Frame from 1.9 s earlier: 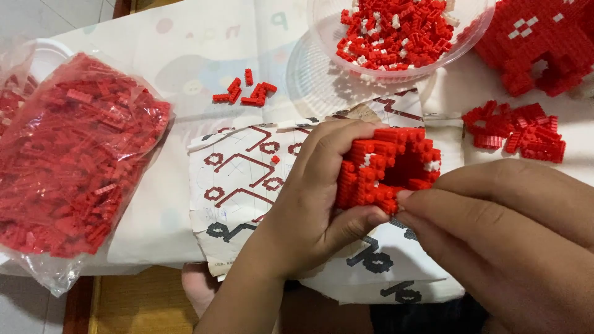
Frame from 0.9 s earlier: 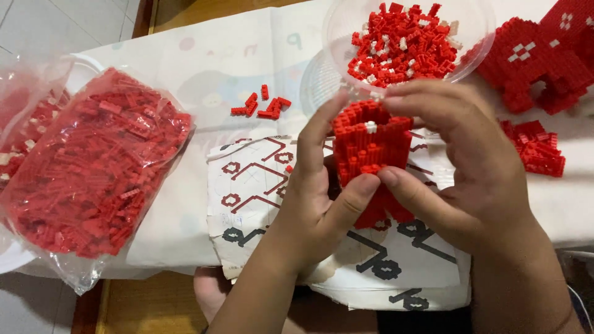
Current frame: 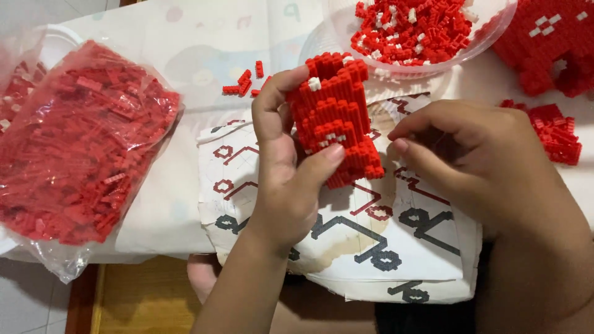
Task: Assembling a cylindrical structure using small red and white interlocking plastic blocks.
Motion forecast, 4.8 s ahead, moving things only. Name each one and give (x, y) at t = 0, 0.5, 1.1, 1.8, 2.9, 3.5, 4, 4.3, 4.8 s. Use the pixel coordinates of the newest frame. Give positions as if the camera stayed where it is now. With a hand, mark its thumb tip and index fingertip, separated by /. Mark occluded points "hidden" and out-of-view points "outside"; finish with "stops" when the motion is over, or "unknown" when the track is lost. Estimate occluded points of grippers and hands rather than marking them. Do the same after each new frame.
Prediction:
hollow red and white block cylinder: (334, 119) (324, 112) (334, 113) (326, 112) (338, 129) (356, 141) stops
left hand: (333, 147)/(301, 73) (327, 135)/(291, 80) (335, 140)/(298, 90) (322, 126)/(289, 77) (337, 153)/(324, 98) (350, 179)/(350, 129) stops
right hand: (397, 150)/(397, 144) (405, 195)/(389, 175) (403, 201)/(391, 168) (407, 199)/(394, 164) (399, 33)/(379, 54) (406, 18)/(383, 35) (410, 16)/(383, 27) (414, 36)/(405, 51) (403, 10)/(382, 20)

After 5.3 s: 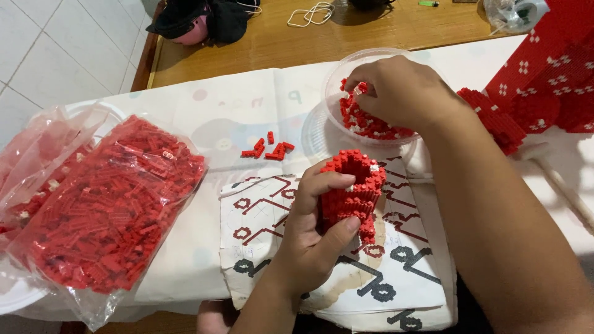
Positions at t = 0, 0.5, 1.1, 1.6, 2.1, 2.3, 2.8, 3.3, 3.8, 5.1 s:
hollow red and white block cylinder: (353, 193) (352, 193) (353, 194) (353, 194) (352, 193) (352, 193) (342, 183) (336, 170) (336, 169) (387, 197)
left hand: (352, 220)/(350, 182) (352, 220)/(350, 182) (353, 221)/(349, 184) (353, 221)/(348, 184) (353, 220)/(349, 183) (354, 220)/(350, 182) (351, 211)/(311, 160) (348, 198)/(301, 152) (348, 200)/(301, 152) (383, 232)/(377, 191)
right hand: (364, 95)/(351, 91) (382, 84)/(371, 72) (402, 93)/(393, 100) (402, 108)/(392, 115) (392, 122)/(385, 125) (387, 114)/(389, 119) (406, 226)/(406, 214) (399, 231)/(398, 212) (391, 219)/(392, 212) unknown

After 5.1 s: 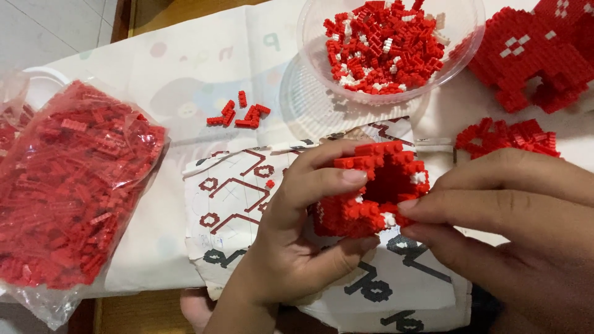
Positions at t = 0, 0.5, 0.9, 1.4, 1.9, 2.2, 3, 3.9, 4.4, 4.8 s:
hollow red and white block cylinder: (373, 188) (378, 190) (378, 197) (343, 170) (345, 172) (343, 173) (344, 172) (345, 178) (342, 166) (353, 169)
left hand: (367, 237)/(356, 182) (372, 242)/(361, 184) (371, 246)/(363, 195) (330, 206)/(308, 143) (331, 208)/(322, 171) (332, 209)/(320, 173) (333, 211)/(322, 175) (367, 225)/(365, 155) (381, 193)/(352, 154) (379, 201)/(351, 143)

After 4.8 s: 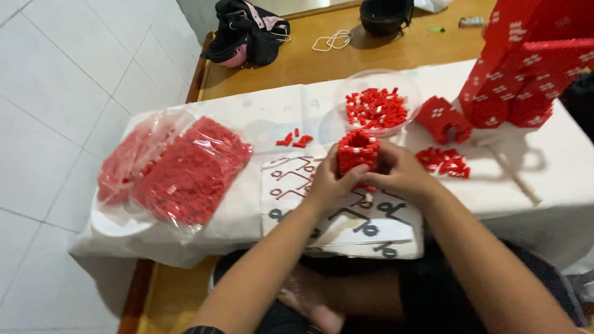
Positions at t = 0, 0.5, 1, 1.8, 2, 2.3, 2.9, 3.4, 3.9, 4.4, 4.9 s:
hollow red and white block cylinder: (357, 158) (354, 157) (358, 152) (335, 147) (336, 155) (340, 158) (337, 142) (335, 154) (340, 157) stops
left hand: (368, 167)/(357, 148) (361, 164)/(354, 152) (370, 166)/(357, 148) (342, 167)/(338, 135) (343, 169)/(340, 145) (345, 178)/(341, 145) (344, 163)/(335, 130) (343, 171)/(336, 145) (348, 171)/(342, 147) (346, 172)/(340, 145) (345, 166)/(344, 148)
right hand: (355, 178)/(359, 160) (349, 185)/(353, 163) (376, 201)/(373, 177) (376, 205)/(372, 178) (375, 205)/(373, 184) (372, 204)/(369, 186) (373, 204)/(370, 187) (373, 202)/(372, 187) (373, 203)/(374, 187) (374, 205)/(372, 188) (383, 173)/(384, 169)

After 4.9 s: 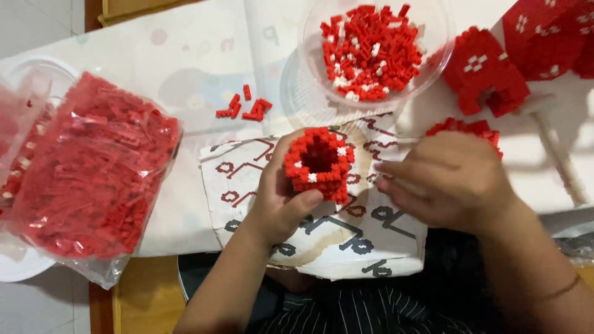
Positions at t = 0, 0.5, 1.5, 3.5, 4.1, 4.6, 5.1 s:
hollow red and white block cylinder: (318, 164) (323, 166) (323, 167) (310, 161) (313, 163) (319, 177) (312, 182)
small red block: hidden hidden hidden hidden hidden (358, 160) (333, 190)
left hand: (322, 194)/(319, 135) (325, 195)/(324, 140) (322, 195)/(319, 137) (310, 190)/(308, 135) (299, 186)/(313, 136) (308, 206)/(315, 154) (307, 208)/(313, 156)
right hand: (380, 179)/(381, 172) (374, 46)/(368, 50) (336, 63)/(337, 66) (379, 75)/(390, 61) unknown

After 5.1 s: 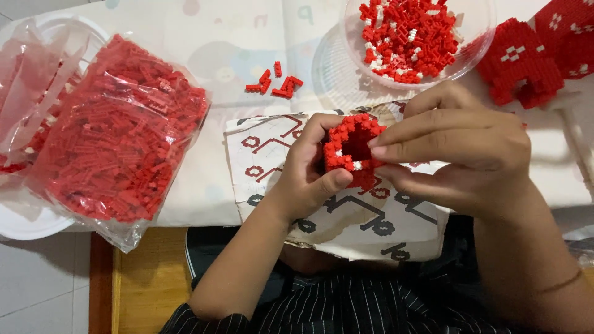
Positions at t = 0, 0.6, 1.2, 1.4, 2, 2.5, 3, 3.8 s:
hollow red and white block cylinder: (354, 150) (349, 144) (343, 140) (323, 141) (310, 136) (309, 134) (313, 134) (317, 135)
small red block: (377, 158) (367, 153) (380, 100) (404, 67) hidden hidden hidden (407, 159)
left hand: (349, 174)/(350, 129) (346, 165)/(349, 124) (332, 154)/(340, 113) (298, 153)/(320, 115) (269, 139)/(324, 115) (264, 136)/(323, 110) (271, 137)/(326, 111) (276, 139)/(331, 111)
right hand: (371, 167)/(377, 153) (368, 156)/(373, 148) (385, 106)/(400, 95) (428, 65)/(437, 70) unknown

